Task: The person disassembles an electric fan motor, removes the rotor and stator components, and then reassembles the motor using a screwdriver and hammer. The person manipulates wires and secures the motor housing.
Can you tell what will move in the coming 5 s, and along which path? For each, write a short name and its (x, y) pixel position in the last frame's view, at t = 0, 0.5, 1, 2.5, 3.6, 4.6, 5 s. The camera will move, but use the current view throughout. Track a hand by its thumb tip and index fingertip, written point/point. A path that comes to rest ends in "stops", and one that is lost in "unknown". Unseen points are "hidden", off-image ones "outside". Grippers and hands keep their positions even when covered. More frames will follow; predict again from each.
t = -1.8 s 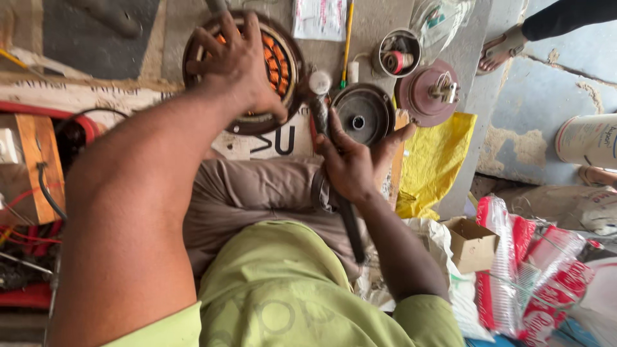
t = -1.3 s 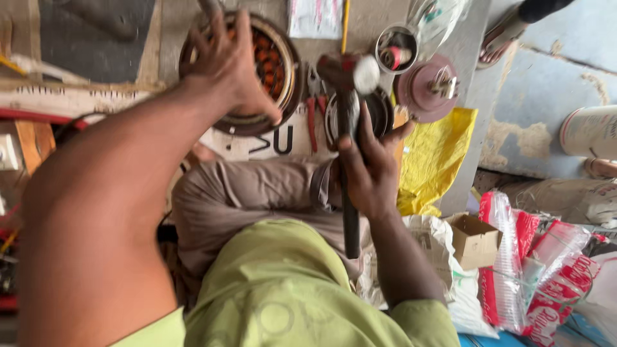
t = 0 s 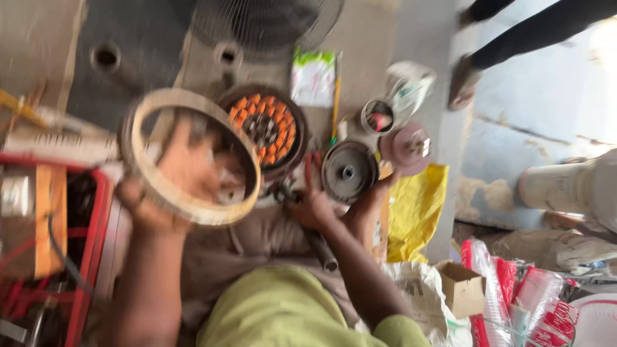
metal rotor ring: (192, 156) (201, 197) (205, 194) (275, 121) (275, 128) (275, 129) (257, 131)
left hand: (157, 173)/(193, 106) (195, 163)/(227, 135) (197, 158)/(209, 122) (243, 126)/(227, 115) (238, 132)/(231, 139) (240, 141)/(225, 143) (234, 156)/(233, 153)
right hand: (285, 204)/(293, 195) (293, 214)/(298, 199) (309, 203)/(282, 205) (313, 121)/(310, 116) (310, 133)/(311, 122) (314, 139)/(312, 130) (298, 129)/(301, 125)

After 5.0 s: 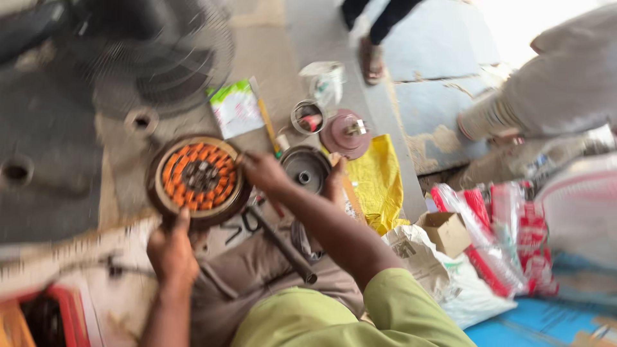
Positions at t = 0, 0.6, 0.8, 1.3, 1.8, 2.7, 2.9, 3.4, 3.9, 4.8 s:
hammer with dark pipe handle: (280, 242) (280, 242) (280, 242) (280, 242) (280, 242) (280, 242) (280, 242) (275, 240) (317, 246) (291, 208)
metal rotor ring: (200, 177) (194, 173) (193, 176) (194, 176) (194, 175) (196, 172) (189, 174) (187, 178) (189, 177) (201, 174)
left hand: (186, 210)/(185, 208) (183, 209)/(174, 208) (172, 209)/(170, 207) (205, 210)/(206, 206) (201, 192)/(125, 161) (229, 187)/(153, 153) (224, 182)/(145, 163) (187, 199)/(148, 156) (219, 202)/(156, 141) (248, 192)/(162, 153)
right hand: (237, 159)/(240, 154) (229, 181)/(231, 180) (229, 181)/(230, 181) (227, 155)/(232, 152) (229, 174)/(232, 173) (242, 160)/(239, 163) (254, 191)/(258, 193) (231, 211)/(233, 217) (268, 206)/(264, 192) (291, 180)/(290, 157)

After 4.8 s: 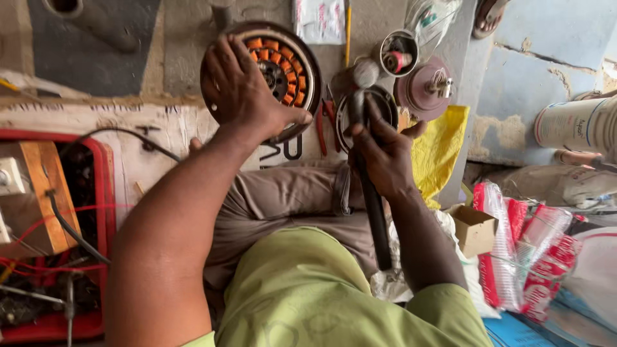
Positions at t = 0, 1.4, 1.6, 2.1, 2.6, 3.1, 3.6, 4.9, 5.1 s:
hammer with dark pipe handle: (366, 169) (353, 83) (324, 103) (356, 114) (351, 91) (307, 60) (392, 143) (329, 180) (326, 176)
metal rotor ring: (263, 79) (267, 77) (269, 79) (277, 80) (272, 75) (274, 79) (277, 69) (274, 70) (272, 72)
fan motor housing with copper-wound stator: (261, 83) (266, 82) (268, 84) (276, 84) (271, 79) (273, 84) (275, 74) (273, 75) (270, 76)
left hand: (304, 118)/(228, 37) (316, 112)/(241, 34) (320, 109)/(243, 33) (292, 129)/(283, 24) (320, 105)/(238, 37) (320, 110)/(242, 38) (304, 92)/(244, 27) (311, 87)/(236, 38) (312, 90)/(238, 38)
right hand: (360, 127)/(367, 98) (346, 50)/(359, 36) (302, 62)/(307, 20) (348, 64)/(352, 30) (338, 54)/(345, 23) (316, 28)/outside (391, 87)/(400, 55) (310, 155)/(316, 133) (308, 143)/(309, 141)

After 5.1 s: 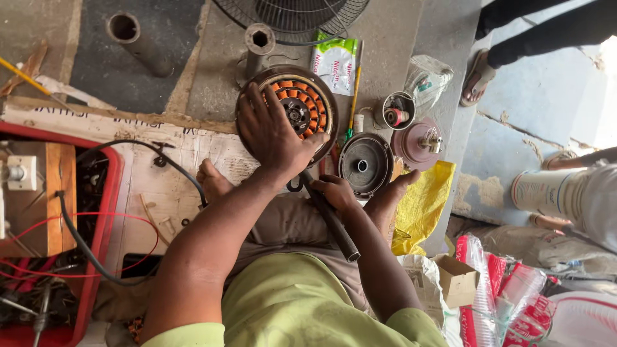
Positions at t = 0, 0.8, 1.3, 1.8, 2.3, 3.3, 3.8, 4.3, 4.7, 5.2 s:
hammer with dark pipe handle: (326, 212) (331, 219) (329, 221) (343, 230) (372, 204) (372, 183) (350, 230) (322, 215) stops
metal rotor ring: (289, 114) (287, 114) (288, 111) (284, 119) (289, 116) (298, 123) (292, 125) stops
round brown and black motor cover: (364, 165) (364, 165) (364, 165) (364, 165) (364, 165) (364, 165) (364, 165) (368, 165) (367, 167) (393, 160)
left hand: (322, 134)/(266, 84) (292, 135)/(252, 80) (314, 132)/(252, 80) (277, 151)/(267, 66) (313, 137)/(262, 81) (283, 132)/(284, 68) (236, 162)/(229, 148) (242, 203)/(239, 190) (239, 209)/(231, 197) (246, 197)/(244, 191)
right hand: (310, 180)/(310, 177) (289, 163)/(283, 170) (288, 162)/(283, 170) (315, 165)/(305, 166) (369, 151)/(361, 150) (396, 134)/(402, 112) (331, 191)/(330, 170) (331, 169)/(332, 164) (332, 156)/(347, 158) (395, 152)/(401, 149)

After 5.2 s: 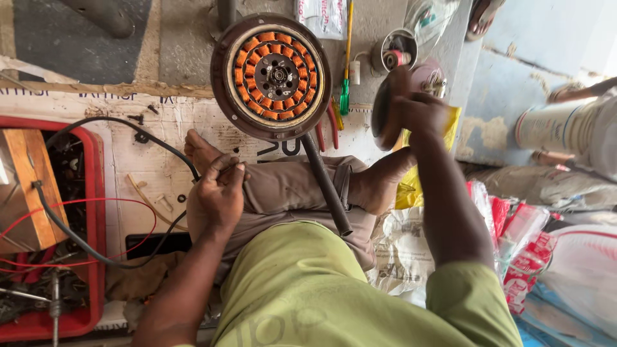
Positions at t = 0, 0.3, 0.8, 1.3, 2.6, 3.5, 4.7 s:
round brown and black motor cover: (393, 108) (462, 62) (449, 104) (222, 206) (269, 63) (281, 71) (275, 79)
left hand: (237, 164)/(235, 157) (213, 93)/(227, 97) (250, 127)/(262, 125) (132, 177)/(189, 142) (236, 45)/(229, 75) (257, 64)/(219, 72) (309, 86)/(273, 36)
right hand: (395, 99)/(401, 94) (504, 99)/(507, 86) (512, 151)/(512, 158) (291, 219)/(296, 192) (327, 48)/(323, 50) (338, 60)/(338, 73) (285, 130)/(291, 120)

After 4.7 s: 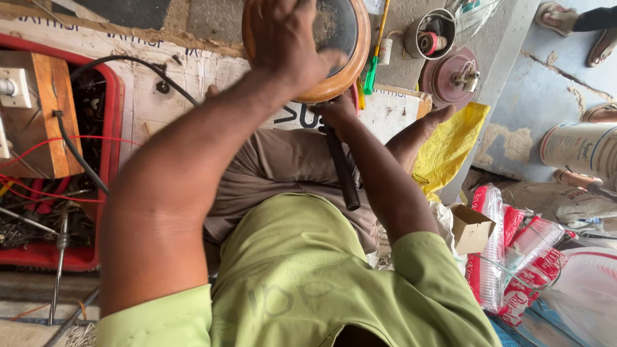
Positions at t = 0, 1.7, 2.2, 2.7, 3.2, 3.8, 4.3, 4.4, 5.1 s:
hammer with dark pipe handle: (336, 152) (362, 106) (379, 162) (338, 158) stops
fan motor housing with copper-wound stator: hidden hidden hidden hidden (311, 20) (312, 58) (305, 47) stops
round brown and black motor cover: (307, 40) (310, 43) (312, 32) (305, 47) (320, 46) hidden hidden hidden hidden
left hand: (339, 56)/outside (349, 62)/outside (342, 67)/outside (262, 19)/(244, 20) (220, 9)/(248, 10) (289, 39)/(276, 30) (283, 37)/(276, 25) stops
right hand: (307, 102)/(314, 94) (368, 66)/(366, 43) (351, 124)/(350, 104) (362, 48)/(358, 48) (408, 49)/(401, 30) (372, 34)/(369, 22) (325, 63)/(323, 42) (321, 56)/(320, 41) (312, 10)/(323, 40)

